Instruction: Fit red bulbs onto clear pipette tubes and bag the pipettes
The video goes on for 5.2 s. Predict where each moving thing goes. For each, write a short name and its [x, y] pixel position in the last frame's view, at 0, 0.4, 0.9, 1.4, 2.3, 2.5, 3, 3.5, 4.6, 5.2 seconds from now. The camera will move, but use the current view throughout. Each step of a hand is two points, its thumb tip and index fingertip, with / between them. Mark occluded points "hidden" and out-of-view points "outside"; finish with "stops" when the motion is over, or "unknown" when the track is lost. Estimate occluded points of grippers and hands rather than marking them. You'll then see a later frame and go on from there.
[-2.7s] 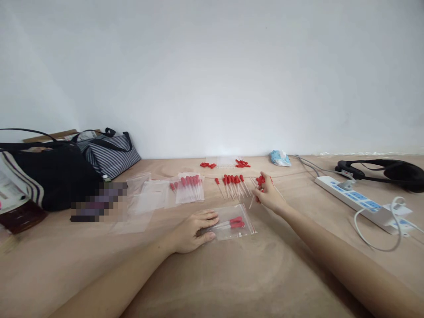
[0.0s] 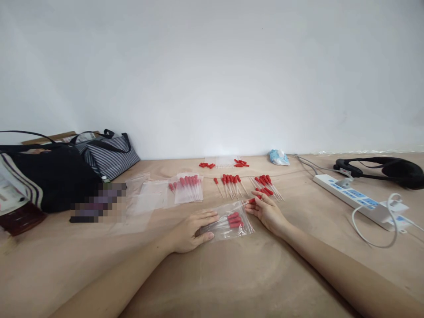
clear zip bag: [228, 222] [228, 222] [227, 222] [227, 222] [227, 220] [227, 220] [228, 219] [227, 220] [208, 227] [202, 187]
red-bulb pipette: [245, 205] [230, 216] hidden hidden hidden hidden hidden hidden hidden hidden
red-bulb pipette: [241, 184] [241, 184] [241, 184] [246, 178] [250, 204] [250, 205] [240, 210] [229, 213] hidden hidden
left hand: [213, 237]/[221, 218] [213, 236]/[221, 213] [213, 236]/[222, 219] [212, 236]/[219, 217] [212, 235]/[219, 214] [211, 234]/[222, 219] [212, 235]/[221, 219] [212, 235]/[221, 219] [219, 210]/[216, 203] [189, 184]/[187, 178]
right hand: [253, 196]/[253, 193] [237, 207]/[240, 210] [247, 188]/[248, 189] [244, 184]/[246, 176] [254, 196]/[259, 195] [255, 198]/[258, 198] [241, 213]/[242, 208] [237, 213]/[242, 215] [238, 209]/[238, 203] [241, 208]/[239, 204]

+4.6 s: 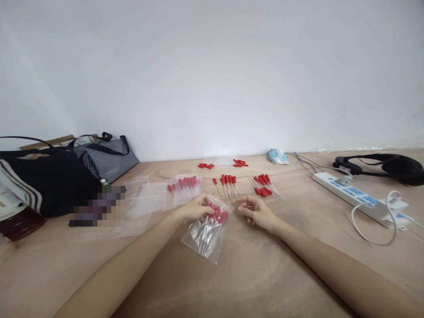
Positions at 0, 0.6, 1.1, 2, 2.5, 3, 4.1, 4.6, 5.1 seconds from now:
clear zip bag: [207, 229] [201, 188] stops
clear zip bag: [152, 197] [152, 197] [139, 208] [231, 225] stops
red-bulb pipette: [237, 185] [237, 185] [237, 185] [264, 202] [259, 206] [248, 208] [231, 227] stops
red-bulb pipette: hidden hidden hidden [236, 185] [236, 185] [236, 185] [236, 185] [244, 191] [257, 201]
left hand: [219, 211]/[216, 204] [188, 185]/[186, 179] [139, 216]/[133, 211] [223, 240]/[231, 222] unknown
right hand: [237, 209]/[237, 203] [240, 209]/[239, 205] [237, 184]/[238, 179] [266, 192]/[266, 184] [261, 196]/[261, 189] [250, 206]/[255, 203] [248, 195]/[247, 193] unknown

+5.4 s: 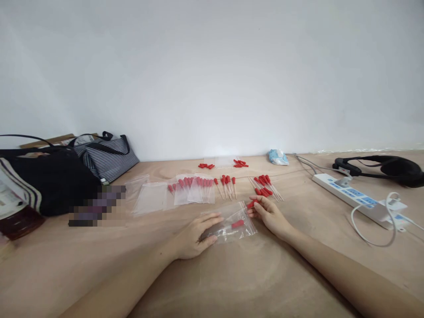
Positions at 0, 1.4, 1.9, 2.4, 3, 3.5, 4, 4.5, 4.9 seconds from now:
red-bulb pipette: [245, 209] [230, 222] [230, 222] hidden hidden hidden hidden hidden hidden
red-bulb pipette: [235, 186] [240, 182] [257, 199] [239, 211] [230, 220] hidden hidden hidden hidden
red-bulb pipette: [230, 185] [230, 185] [230, 185] [230, 185] [230, 185] [230, 185] [241, 193] [257, 203] [249, 206]
right hand: [253, 202]/[252, 199] [242, 182]/[241, 186] [260, 193]/[265, 188] [243, 211]/[243, 208] [237, 214]/[241, 219] [231, 185]/[234, 183] unknown

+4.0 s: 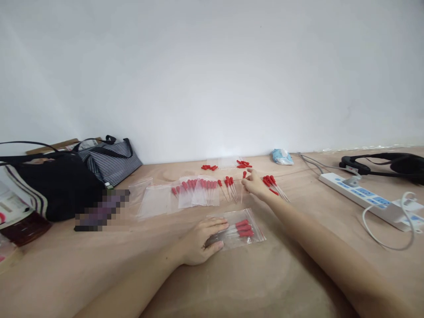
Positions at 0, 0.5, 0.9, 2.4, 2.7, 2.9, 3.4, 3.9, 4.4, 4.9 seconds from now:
red-bulb pipette: [247, 194] [264, 205] [256, 208] hidden hidden hidden hidden hidden hidden hidden
red-bulb pipette: [233, 187] [233, 187] [233, 187] [235, 184] [249, 191] [266, 200] [262, 208] [260, 212] [248, 223] [239, 226]

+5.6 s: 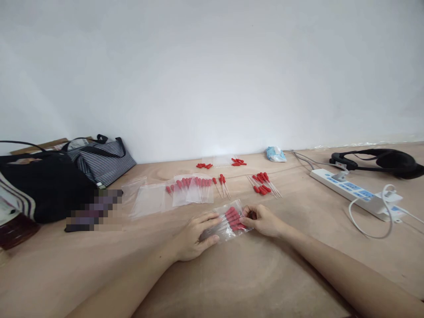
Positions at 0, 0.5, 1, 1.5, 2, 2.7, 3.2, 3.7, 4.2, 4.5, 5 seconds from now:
clear zip bag: [227, 223] [207, 234] [182, 190] stops
clear zip bag: [149, 200] [149, 200] [149, 200] [148, 196] [164, 206] [200, 228] [234, 219] stops
red-bulb pipette: [225, 185] [225, 185] [225, 185] [225, 185] [225, 185] [225, 183] [261, 200] [256, 202] [241, 215] [232, 223] [232, 223]
left hand: [217, 237]/[224, 220] [216, 225]/[211, 205] [188, 182]/[182, 181] [169, 182]/[160, 182] unknown
right hand: [239, 221]/[244, 221] [223, 218]/[223, 210] [240, 207]/[239, 202] [239, 210]/[237, 205] [235, 195]/[235, 195] [224, 184]/[226, 189] [258, 197]/[266, 181] [252, 199]/[261, 186] [246, 216]/[248, 211] [242, 219]/[239, 222] [238, 188]/[238, 186]

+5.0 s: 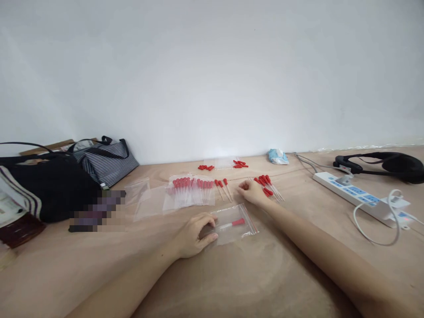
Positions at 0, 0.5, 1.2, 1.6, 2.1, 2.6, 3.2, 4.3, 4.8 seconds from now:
red-bulb pipette: [228, 188] [236, 179] [262, 199] [243, 213] [232, 221] [232, 221] [232, 221] hidden hidden
red-bulb pipette: [224, 189] [224, 189] [224, 189] [224, 189] [224, 189] [233, 179] [254, 203] [233, 218] hidden
left hand: [216, 234]/[215, 231] [216, 238]/[221, 226] [216, 240]/[223, 222] [216, 239]/[223, 217] [217, 240]/[224, 223] [216, 241]/[224, 224] [216, 239]/[223, 218] [216, 239]/[224, 218] [216, 240]/[224, 223]
right hand: [240, 190]/[240, 189] [233, 178]/[234, 182] [265, 193]/[269, 190] [247, 213]/[248, 212] [242, 194]/[242, 195] [235, 182]/[233, 172] [260, 194]/[260, 192] [242, 214]/[237, 216] [244, 194]/[242, 195]

